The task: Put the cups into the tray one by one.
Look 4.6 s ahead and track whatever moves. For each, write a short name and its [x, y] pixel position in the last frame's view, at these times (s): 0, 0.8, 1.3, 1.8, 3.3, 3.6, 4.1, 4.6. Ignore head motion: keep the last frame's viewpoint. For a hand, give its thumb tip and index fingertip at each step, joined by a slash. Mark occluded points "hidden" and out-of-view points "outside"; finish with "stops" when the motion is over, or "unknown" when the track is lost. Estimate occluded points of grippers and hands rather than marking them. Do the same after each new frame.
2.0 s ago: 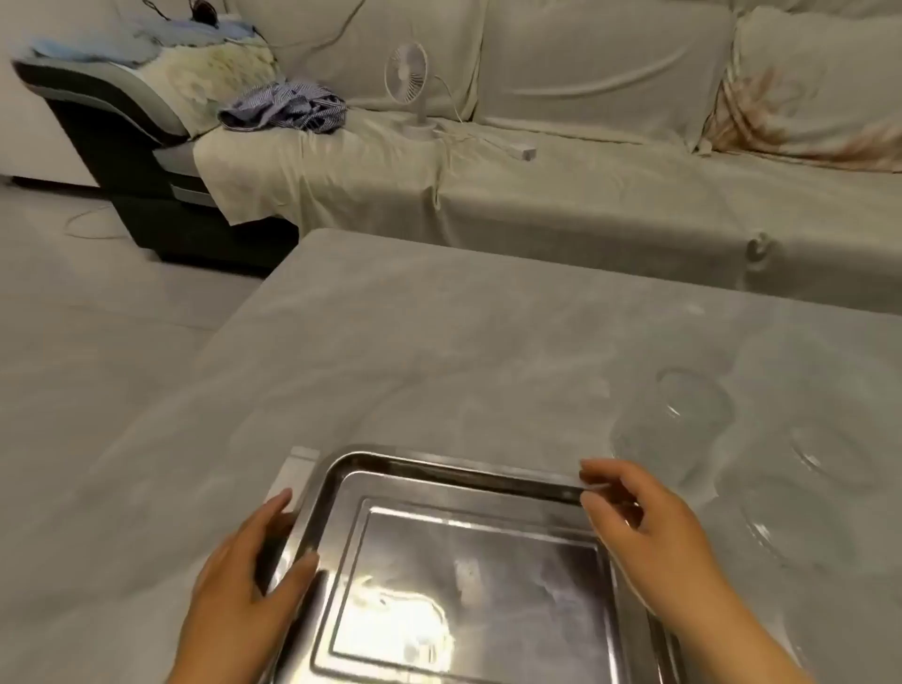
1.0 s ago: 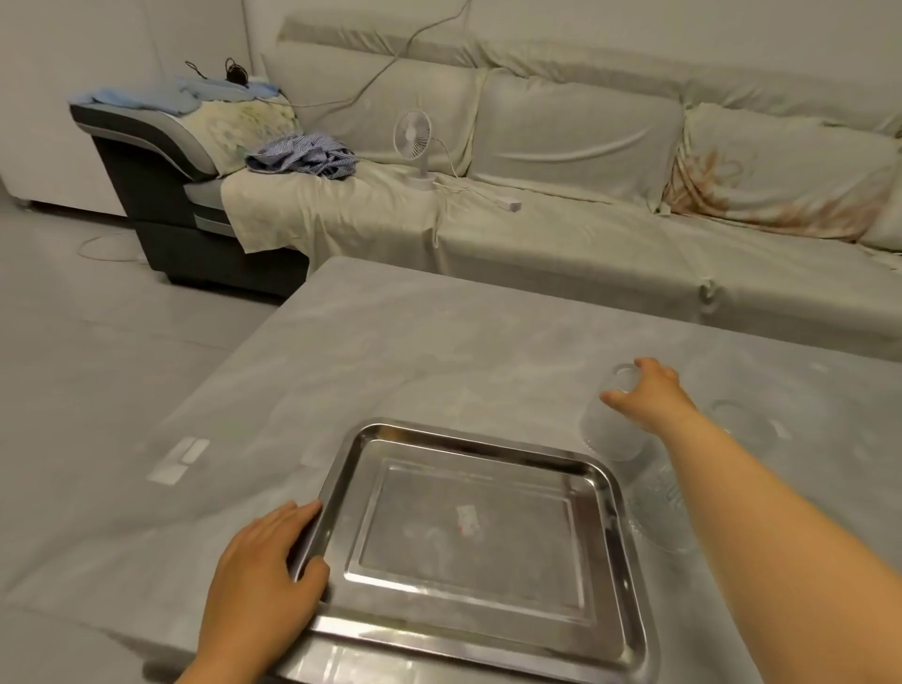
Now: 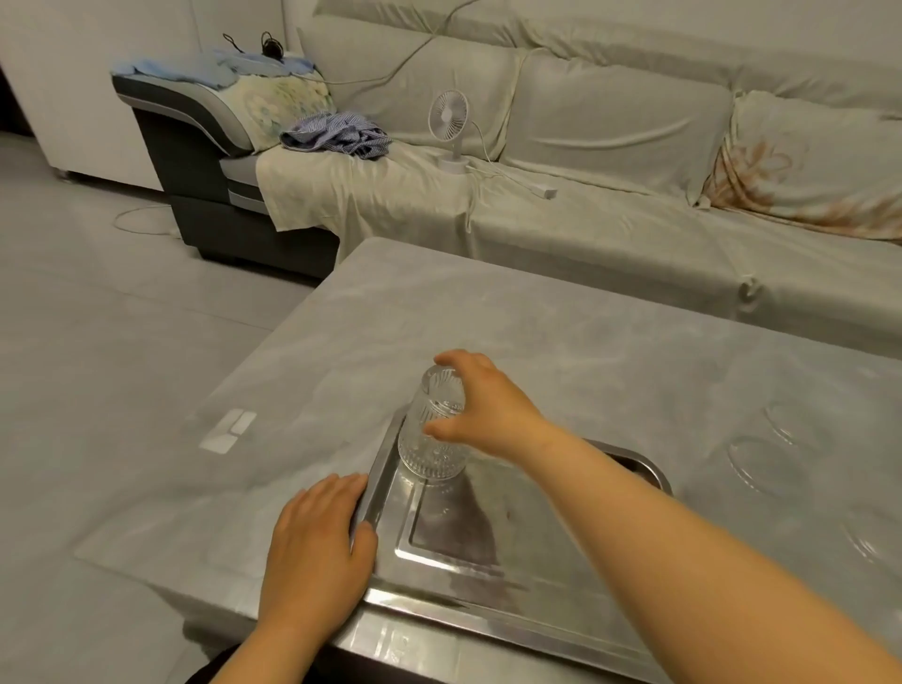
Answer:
ribbed clear glass cup: [740, 487] [737, 493] [736, 497] [713, 425] [557, 462] stops
ribbed clear glass cup: [828, 569] [828, 569] [828, 569] [828, 569] [828, 569] [839, 569] [679, 479] [627, 481]
left hand: [363, 512]/[363, 463] [377, 531]/[383, 486] [380, 532]/[384, 487] [382, 533]/[384, 487] [460, 582]/[439, 557] [470, 593]/[452, 591] [466, 590]/[450, 586] [462, 592]/[448, 592]
right hand: [421, 423]/[430, 351] [570, 429]/[578, 361] [709, 489]/[742, 421] [693, 434]/[706, 353] [791, 535]/[813, 460] [824, 564]/[835, 491] [672, 482]/[673, 398] [609, 479]/[615, 402]

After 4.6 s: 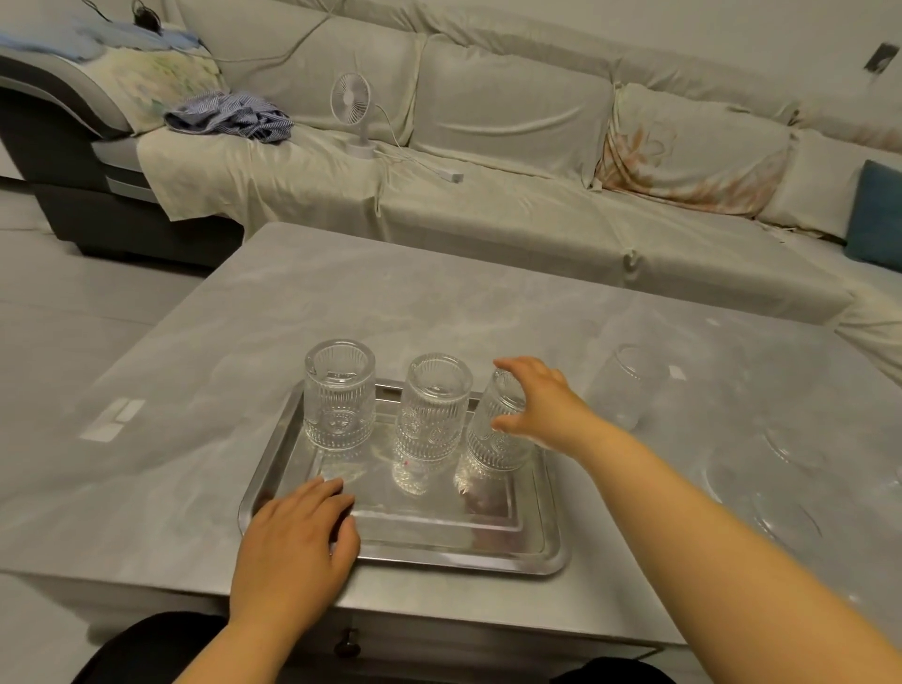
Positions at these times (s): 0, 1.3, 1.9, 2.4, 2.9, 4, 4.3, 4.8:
ribbed clear glass cup: [624, 385] [635, 384] [347, 452] [308, 469] [319, 465] stops
ribbed clear glass cup: [765, 536] [765, 536] [765, 536] [765, 536] [765, 536] [701, 504] [532, 483] [430, 482]
left hand: [351, 526]/[345, 534] [350, 521]/[338, 503] [310, 565]/[258, 458] [300, 548]/[260, 467] [335, 573]/[319, 550] [417, 578]/[398, 573] [296, 556]/[250, 513] [306, 536]/[256, 482]
right hand: [485, 418]/[490, 354] [621, 393]/[656, 322] [325, 468]/[344, 362] [284, 477]/[305, 388] [494, 472]/[512, 403] [677, 490]/[720, 426] [503, 474]/[542, 381] [395, 476]/[427, 382]

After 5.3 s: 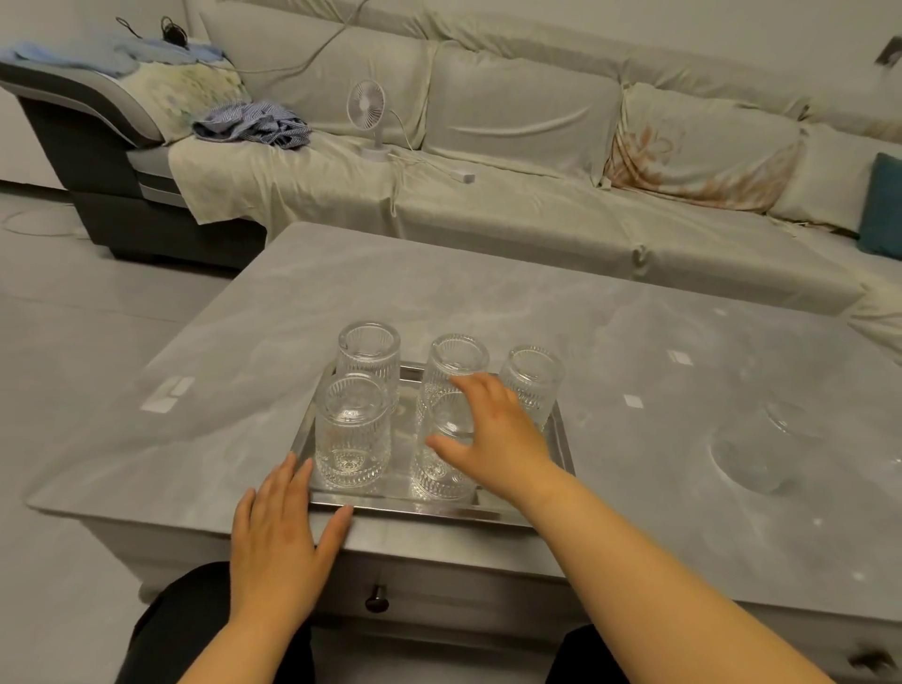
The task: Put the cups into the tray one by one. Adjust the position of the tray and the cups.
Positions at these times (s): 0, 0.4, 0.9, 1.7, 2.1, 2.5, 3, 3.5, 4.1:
ribbed clear glass cup: [445, 444] [451, 444] [451, 444] [451, 444] [451, 444] [451, 444] [451, 444] [427, 440] [428, 442]
ribbed clear glass cup: [761, 447] [761, 447] [761, 444] [708, 443] [567, 428] [524, 456] [525, 456] [502, 453] [504, 456]
left hand: [345, 507]/[305, 461] [488, 539]/[469, 546] [588, 492]/[557, 512] [580, 550]/[558, 530] [435, 514]/[410, 513] [363, 518]/[301, 443] [358, 506]/[302, 437] [367, 499]/[302, 438] [372, 487]/[303, 445]
right hand: [423, 431]/[445, 367] [602, 411]/[621, 373] [767, 413]/[794, 389] [699, 432]/[736, 387] [556, 428]/[578, 359] [502, 455]/[517, 383] [566, 413]/[561, 398] [536, 440]/[523, 409] [570, 374]/[540, 358]

